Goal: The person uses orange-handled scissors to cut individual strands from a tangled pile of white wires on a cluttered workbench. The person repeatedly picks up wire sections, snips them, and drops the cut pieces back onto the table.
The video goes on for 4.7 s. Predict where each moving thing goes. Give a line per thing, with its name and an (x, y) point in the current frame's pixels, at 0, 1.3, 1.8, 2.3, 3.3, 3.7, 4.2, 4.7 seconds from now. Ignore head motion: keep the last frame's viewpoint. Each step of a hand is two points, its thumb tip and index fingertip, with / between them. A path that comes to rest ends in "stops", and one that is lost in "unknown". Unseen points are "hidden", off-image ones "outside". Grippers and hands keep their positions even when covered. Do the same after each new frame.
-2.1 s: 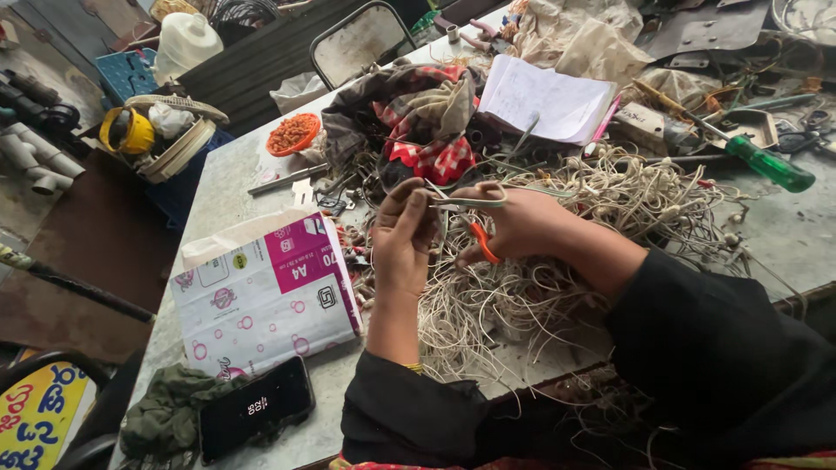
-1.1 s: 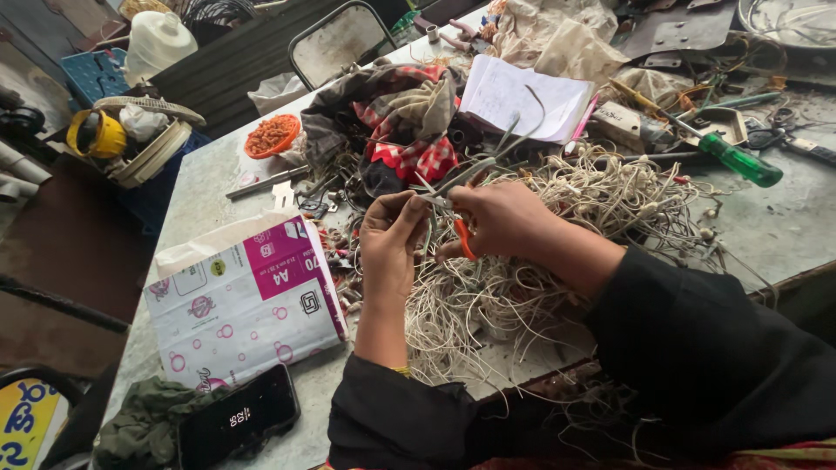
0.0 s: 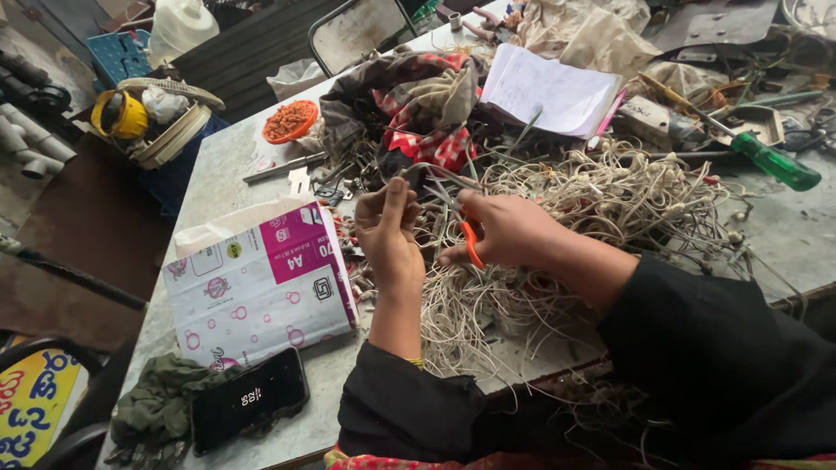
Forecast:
orange-handled scissors: (461, 225) (469, 222) (469, 213) (486, 193) (509, 161) (470, 223) stops
grey sheathed cable piece: (431, 170) (452, 191) (449, 187) (438, 179) (448, 186) (414, 202) (438, 214) (430, 209)
left hand: (396, 188)/(390, 194) (433, 194)/(428, 197) (437, 193)/(429, 196) (416, 186)/(403, 184) (434, 199)/(437, 192) (391, 190)/(389, 177) (424, 200)/(430, 189) (424, 198)/(433, 188)
right hand: (444, 267)/(475, 221) (449, 255)/(473, 203) (451, 245)/(486, 211) (459, 215)/(479, 214) (476, 189)/(473, 181) (462, 269)/(475, 230) (466, 270)/(464, 235) (462, 261)/(478, 243)

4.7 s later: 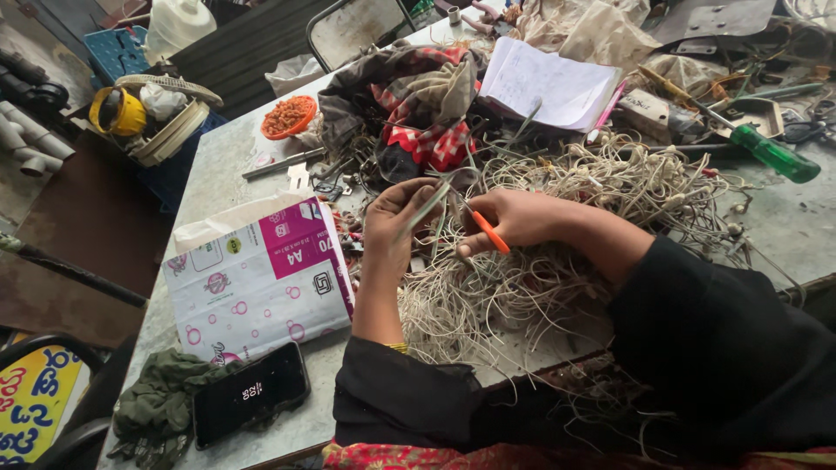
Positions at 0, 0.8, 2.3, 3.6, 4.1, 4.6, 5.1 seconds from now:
orange-handled scissors: (477, 219) (473, 215) (489, 186) (458, 206) (460, 208) (456, 212) (442, 203)
grey sheathed cable piece: (431, 202) (440, 191) (454, 189) (471, 185) (468, 188) (468, 189) (453, 182)
left hand: (425, 191)/(434, 182) (423, 186)/(425, 179) (443, 198)/(437, 188) (471, 198)/(459, 187) (473, 200)/(457, 185) (469, 205)/(455, 188) (442, 201)/(429, 189)
right hand: (463, 255)/(479, 238) (456, 251)/(481, 202) (484, 215)/(487, 181) (476, 227)/(465, 177) (472, 225)/(460, 184) (473, 231)/(455, 191) (464, 224)/(449, 183)

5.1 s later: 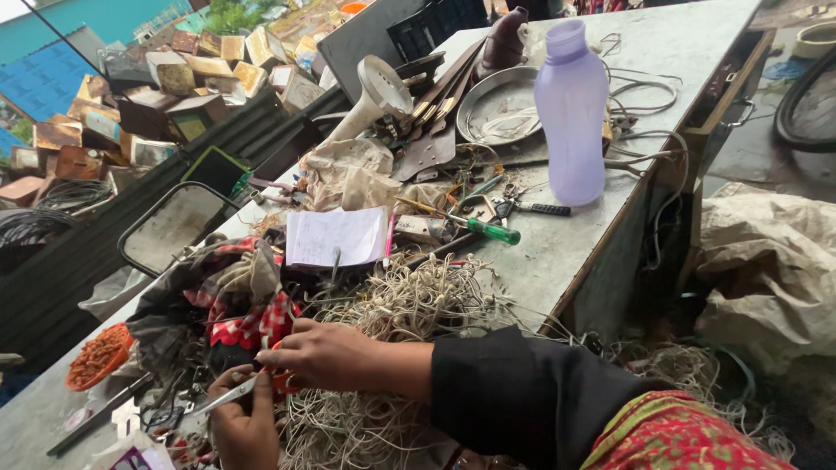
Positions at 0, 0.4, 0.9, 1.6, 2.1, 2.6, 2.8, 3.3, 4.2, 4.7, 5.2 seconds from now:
orange-handled scissors: (259, 383) (261, 380) (261, 382) (257, 374) (261, 368) (279, 389) (275, 388) (284, 360) (285, 377) (280, 375) (276, 376)
grey sheathed cable piece: (265, 355) (269, 355) (265, 366) (252, 368) (221, 368) (209, 372) (189, 367) (147, 377) (250, 350) (240, 348) (242, 346)
left hand: (263, 376)/(246, 370) (266, 373)/(250, 367) (263, 371)/(250, 366) (257, 367)/(249, 360) (218, 379)/(218, 365) (199, 390)/(179, 388) (182, 398)/(172, 393) (155, 409)/(139, 400) (220, 377)/(228, 363) stops
right hand: (289, 390)/(258, 360) (288, 391)/(259, 357) (288, 390)/(261, 356) (286, 393)/(249, 360) (279, 384)/(253, 359) (284, 414)/(269, 379) (287, 414)/(267, 376) (283, 383)/(264, 352) (292, 403)/(265, 363) (289, 390)/(265, 362) (284, 400)/(264, 362)

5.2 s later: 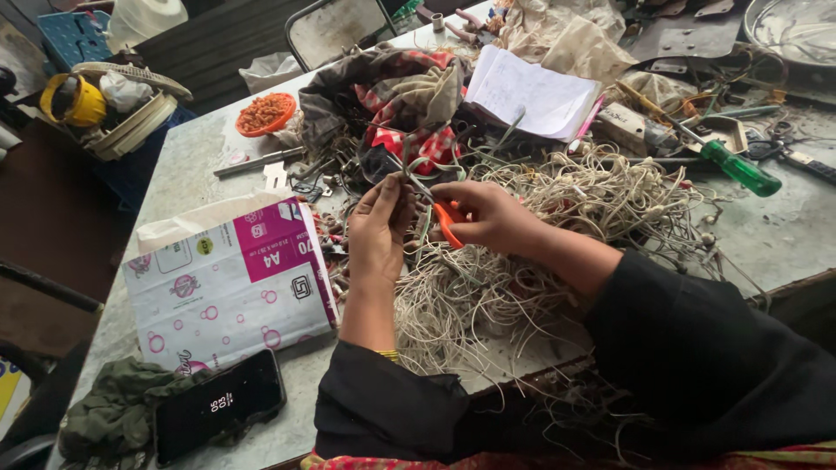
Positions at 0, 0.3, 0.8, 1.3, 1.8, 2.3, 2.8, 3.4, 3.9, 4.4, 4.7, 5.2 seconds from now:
orange-handled scissors: (438, 209) (438, 209) (445, 211) (438, 210) (440, 221) (446, 219) (443, 196) (512, 132) (515, 133) (514, 142) (512, 143) (530, 133)
grey sheathed cable piece: (415, 167) (412, 165) (420, 170) (413, 169) (392, 163) (427, 188) (422, 188) (474, 190) (466, 182) (449, 192) (443, 195) (477, 178)
left hand: (389, 184)/(396, 178) (388, 184)/(397, 180) (401, 186)/(414, 187) (398, 185)/(409, 185) (364, 182)/(369, 181) (403, 187)/(409, 182) (398, 185)/(398, 183) (431, 193)/(423, 174) (475, 215)/(472, 198) (416, 189)/(412, 188) (381, 183)/(372, 172) (464, 187)/(464, 170)
right hand: (439, 234)/(430, 192) (440, 236)/(433, 196) (439, 235)/(430, 200) (437, 237)/(430, 200) (435, 252)/(435, 194) (442, 245)/(442, 187) (445, 227)/(436, 194) (510, 121)/(479, 123) (512, 133)/(484, 122) (505, 147)/(481, 127) (496, 147)/(479, 128) (516, 129)/(501, 117)

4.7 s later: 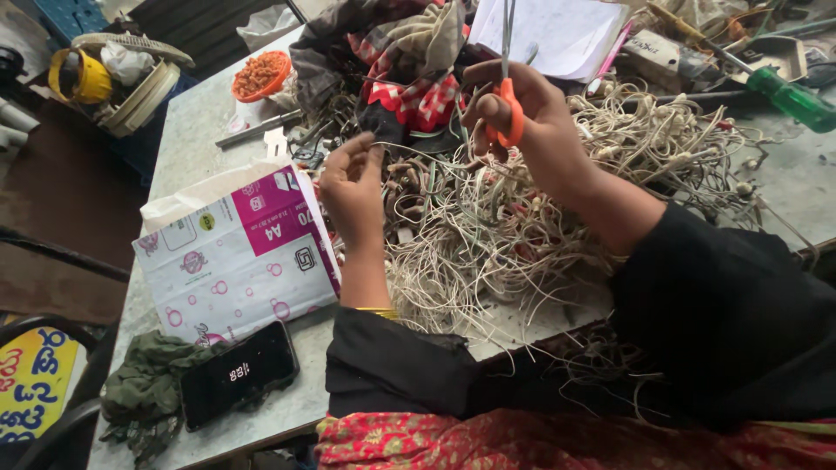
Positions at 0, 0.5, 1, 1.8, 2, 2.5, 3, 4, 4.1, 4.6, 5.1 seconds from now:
orange-handled scissors: (506, 91) (528, 78) (514, 86) (479, 123) (474, 124) (468, 139) (467, 134) (454, 171) (452, 169) (465, 164) (456, 137)
grey sheathed cable piece: (438, 157) (475, 135) (458, 134) (441, 102) (437, 106) (435, 105) (396, 129) (422, 108) (426, 110) (440, 114) (439, 102)
left hand: (374, 147)/(363, 136) (463, 145)/(464, 125) (486, 155)/(470, 144) (423, 126)/(431, 110) (427, 128)/(426, 113) (436, 129)/(428, 121) (405, 125)/(407, 122) (421, 131)/(408, 125) (426, 131)/(414, 125) (436, 132)/(422, 124) (417, 125)/(414, 108)
right hand: (485, 98)/(470, 76) (509, 74)/(496, 60) (496, 89)/(485, 72) (454, 143)/(452, 107) (452, 148)/(451, 107) (451, 171)/(440, 115) (447, 163)/(439, 106) (465, 193)/(442, 134) (468, 194)/(443, 133) (478, 187)/(462, 144) (460, 171)/(458, 127)

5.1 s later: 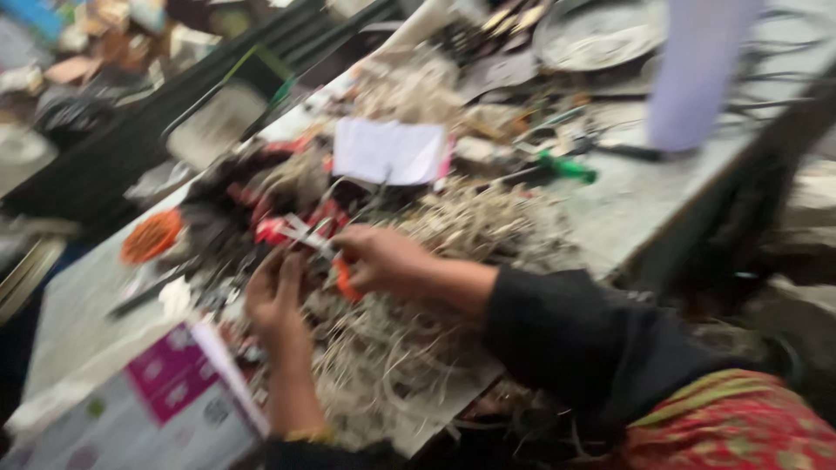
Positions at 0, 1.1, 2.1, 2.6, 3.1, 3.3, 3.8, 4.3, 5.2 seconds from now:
orange-handled scissors: (332, 258) (335, 267) (341, 272) (344, 272) (355, 250) (363, 212) (366, 208) (345, 277) (346, 283)
grey sheathed cable piece: (307, 235) (301, 237) (308, 235) (310, 239) (324, 243) (325, 259) (341, 260) (202, 273) (312, 260)
left hand: (291, 259)/(286, 245) (288, 261)/(283, 247) (291, 262)/(292, 247) (293, 261)/(298, 247) (306, 262)/(304, 250) (326, 270)/(308, 248) (354, 274)/(347, 267) (206, 284)/(213, 280) (305, 268)/(310, 256)
right hand: (342, 286)/(332, 250) (331, 301)/(335, 271) (329, 306)/(348, 281) (333, 301)/(341, 288) (332, 268)/(340, 262) (341, 224)/(343, 219) (342, 223)/(340, 214) (333, 313)/(332, 274) (336, 322)/(348, 270)

